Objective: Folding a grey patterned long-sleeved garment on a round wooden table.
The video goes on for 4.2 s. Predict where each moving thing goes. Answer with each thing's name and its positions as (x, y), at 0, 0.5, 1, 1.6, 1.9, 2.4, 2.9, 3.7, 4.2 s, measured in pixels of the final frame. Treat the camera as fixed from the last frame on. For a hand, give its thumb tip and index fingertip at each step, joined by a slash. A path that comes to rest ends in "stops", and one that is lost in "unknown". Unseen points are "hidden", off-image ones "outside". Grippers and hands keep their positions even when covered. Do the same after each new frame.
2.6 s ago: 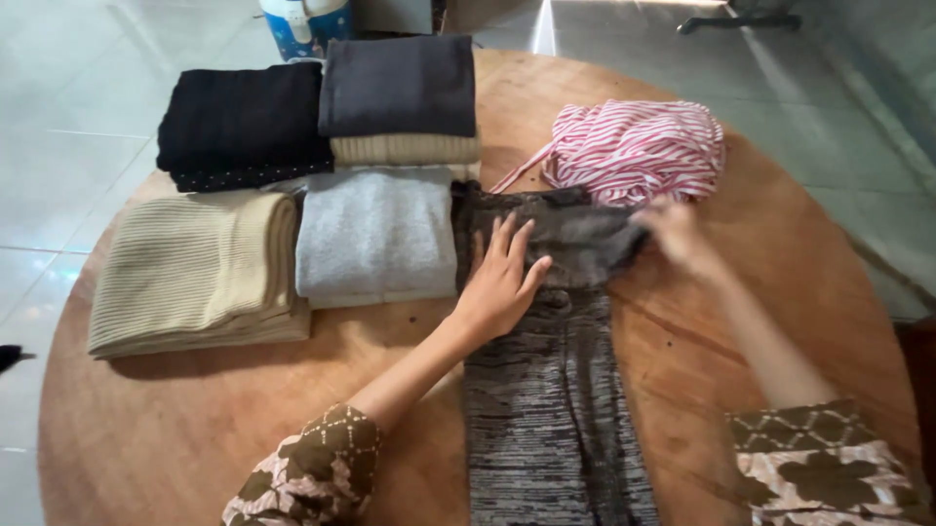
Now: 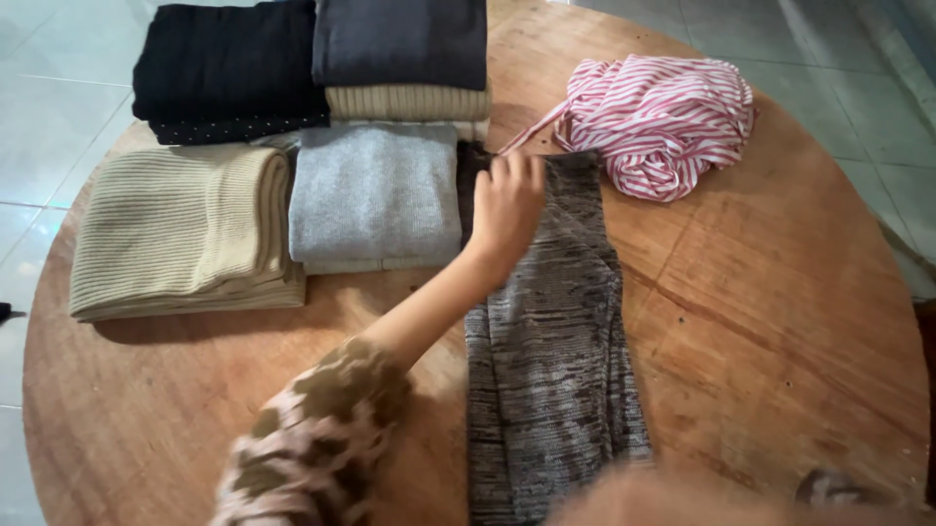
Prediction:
left hand: (515, 190)/(513, 165) (578, 513)/(617, 433) outside outside outside/(559, 506) outside unknown
right hand: (579, 477)/(609, 457) (577, 263)/(600, 257) (464, 248)/(480, 188) (464, 259)/(479, 197) (465, 257)/(481, 196) (466, 256)/(480, 198) (574, 184)/(565, 177) (605, 220)/(602, 212) (576, 230)/(584, 241)

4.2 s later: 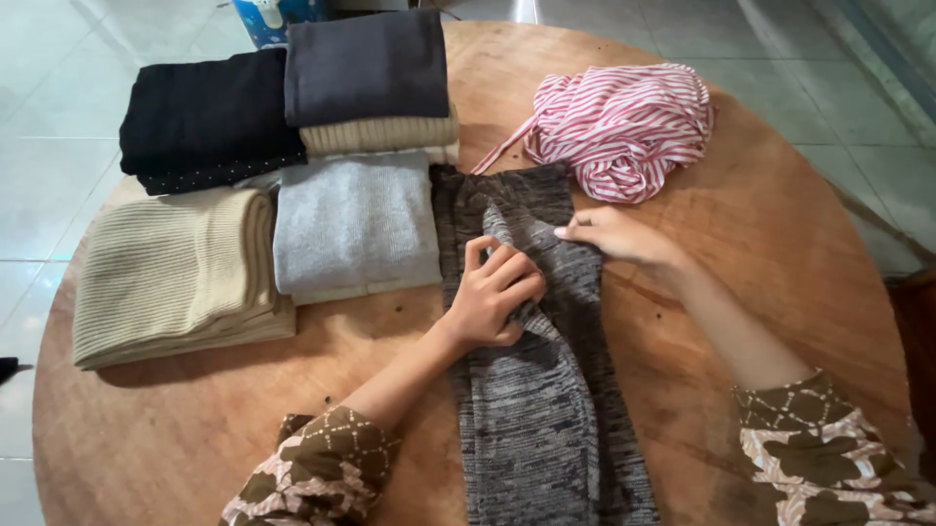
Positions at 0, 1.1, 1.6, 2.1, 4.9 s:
grey patterned long-sleeved garment: (538, 358) (533, 359) (533, 358) (533, 360) (576, 375)
left hand: (524, 319)/(532, 291) (510, 294)/(547, 263) (533, 285)/(554, 253) (538, 280)/(562, 250) unknown
right hand: (557, 237)/(566, 247) (553, 296)/(542, 289) (577, 315)/(568, 314) (586, 446)/(586, 431) (666, 252)/(717, 242)

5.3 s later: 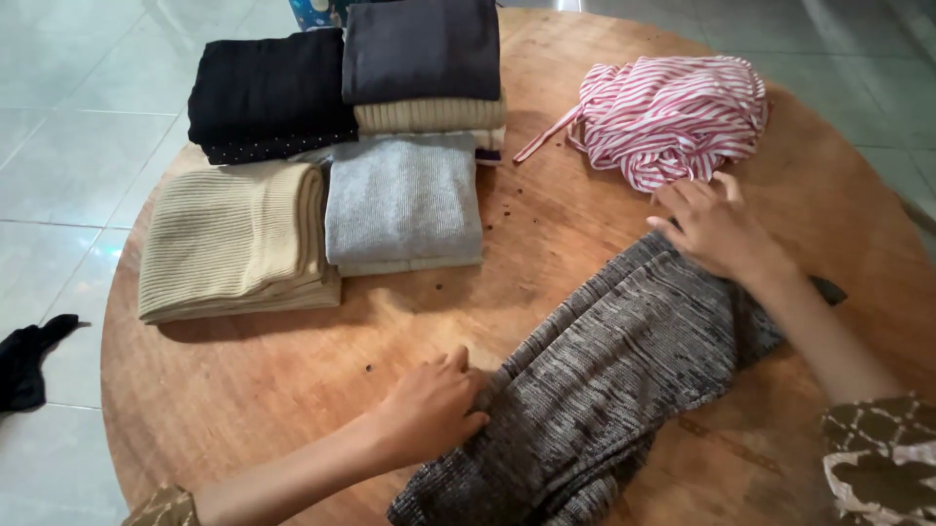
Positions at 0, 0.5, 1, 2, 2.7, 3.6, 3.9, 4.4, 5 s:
grey patterned long-sleeved garment: (614, 373) (569, 315) (568, 306) (566, 311) (562, 302) (556, 302) (557, 301) (585, 307) (581, 312)
left hand: (484, 418)/(459, 378) (419, 280)/(398, 261) (501, 356)/(510, 289) (385, 307)/(384, 286) (370, 283)/(362, 267) (414, 327)/(443, 280) (397, 340)/(463, 303) (582, 278)/(562, 262) (680, 220)/(673, 186)
right hand: (660, 218)/(664, 198) (684, 195)/(716, 202) (654, 252)/(656, 212) (695, 226)/(691, 198) (694, 227)/(693, 196) (666, 348)/(623, 288) (677, 347)/(622, 310) (745, 208)/(750, 186) (739, 213)/(767, 235)

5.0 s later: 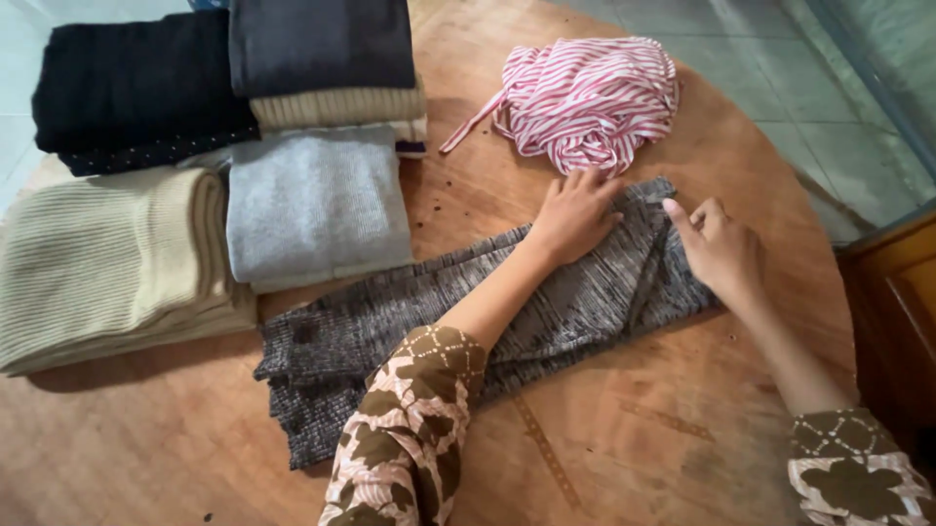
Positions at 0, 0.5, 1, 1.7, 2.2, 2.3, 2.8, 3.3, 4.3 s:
grey patterned long-sleeved garment: (526, 314) (513, 314) (579, 297) (500, 312) (481, 349) (503, 341) (479, 333) (567, 335) (540, 297)
left hand: (617, 216)/(609, 181) (597, 185)/(590, 193) (590, 266)/(590, 246) (356, 250)/(398, 269) (424, 323)/(393, 279) (471, 385)/(479, 342) (425, 455)/(392, 337) (475, 321)/(485, 272) (499, 363)/(470, 346)
right hand: (671, 205)/(697, 225) (642, 239)/(638, 232) (704, 191)/(706, 190) (397, 364)/(412, 283) (452, 364)/(422, 299) (455, 355)/(421, 291) (491, 291)/(477, 244) (590, 313)/(607, 299) (472, 180)/(491, 156)

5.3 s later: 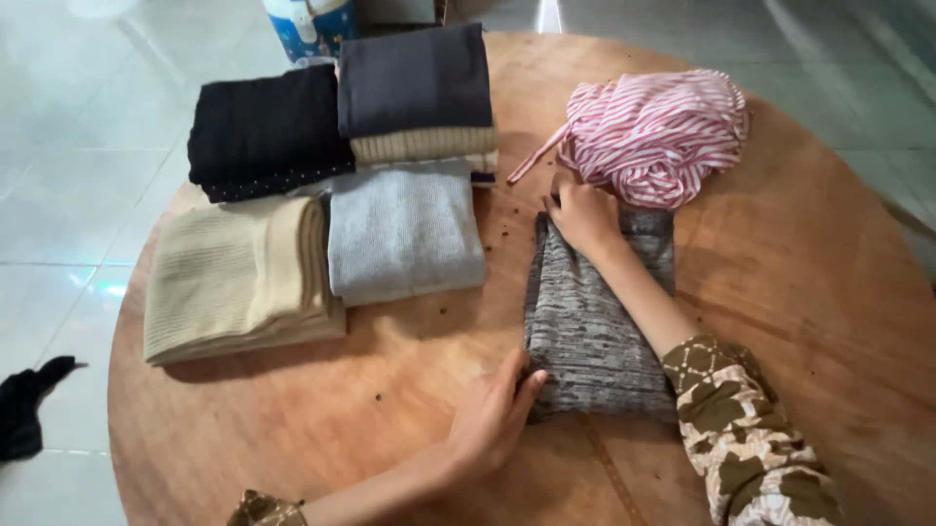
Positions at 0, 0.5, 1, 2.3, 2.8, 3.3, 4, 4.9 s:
grey patterned long-sleeved garment: (597, 321) (598, 322) (600, 317) (582, 308) (583, 293) (581, 296) (586, 289) (579, 385)
left hand: (540, 378)/(526, 370) (545, 388)/(533, 368) (524, 364)/(527, 352) (535, 222)/(522, 198) (553, 231)/(539, 225) (561, 232)/(550, 206) (569, 224)/(562, 222) (539, 392)/(562, 382)
right hand: (545, 199)/(558, 191) (543, 201)/(557, 200) (546, 199)/(558, 196) (536, 188)/(550, 167) (618, 217)/(647, 214) (617, 219)/(609, 207) (612, 203)/(598, 201) (599, 205)/(587, 211)

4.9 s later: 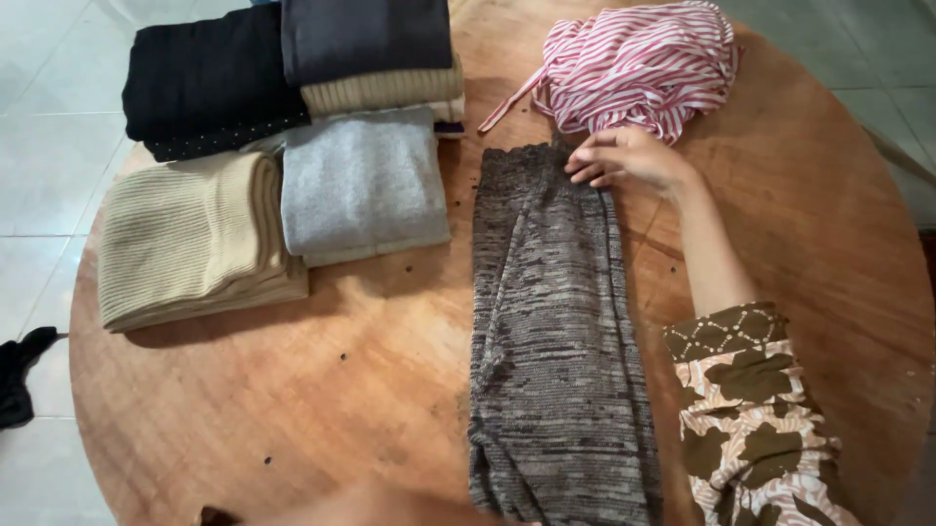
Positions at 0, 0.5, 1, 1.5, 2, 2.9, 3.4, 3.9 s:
grey patterned long-sleeved garment: (559, 343) (561, 347) (548, 336) (548, 317) (547, 331) (537, 302) (532, 287) (535, 289)
left hand: (507, 356)/(532, 344) (509, 188)/(491, 172) (480, 154)/(472, 140) (484, 426)/(482, 415) (461, 503)/(451, 485) outside outside (604, 514)/(549, 495)
right hand: (581, 150)/(569, 158) (566, 174)/(590, 174) (549, 133)/(554, 109) (478, 218)/(474, 169) (479, 227)/(473, 178) (509, 349)/(484, 383) (563, 376)/(578, 370) (553, 382)/(557, 381)

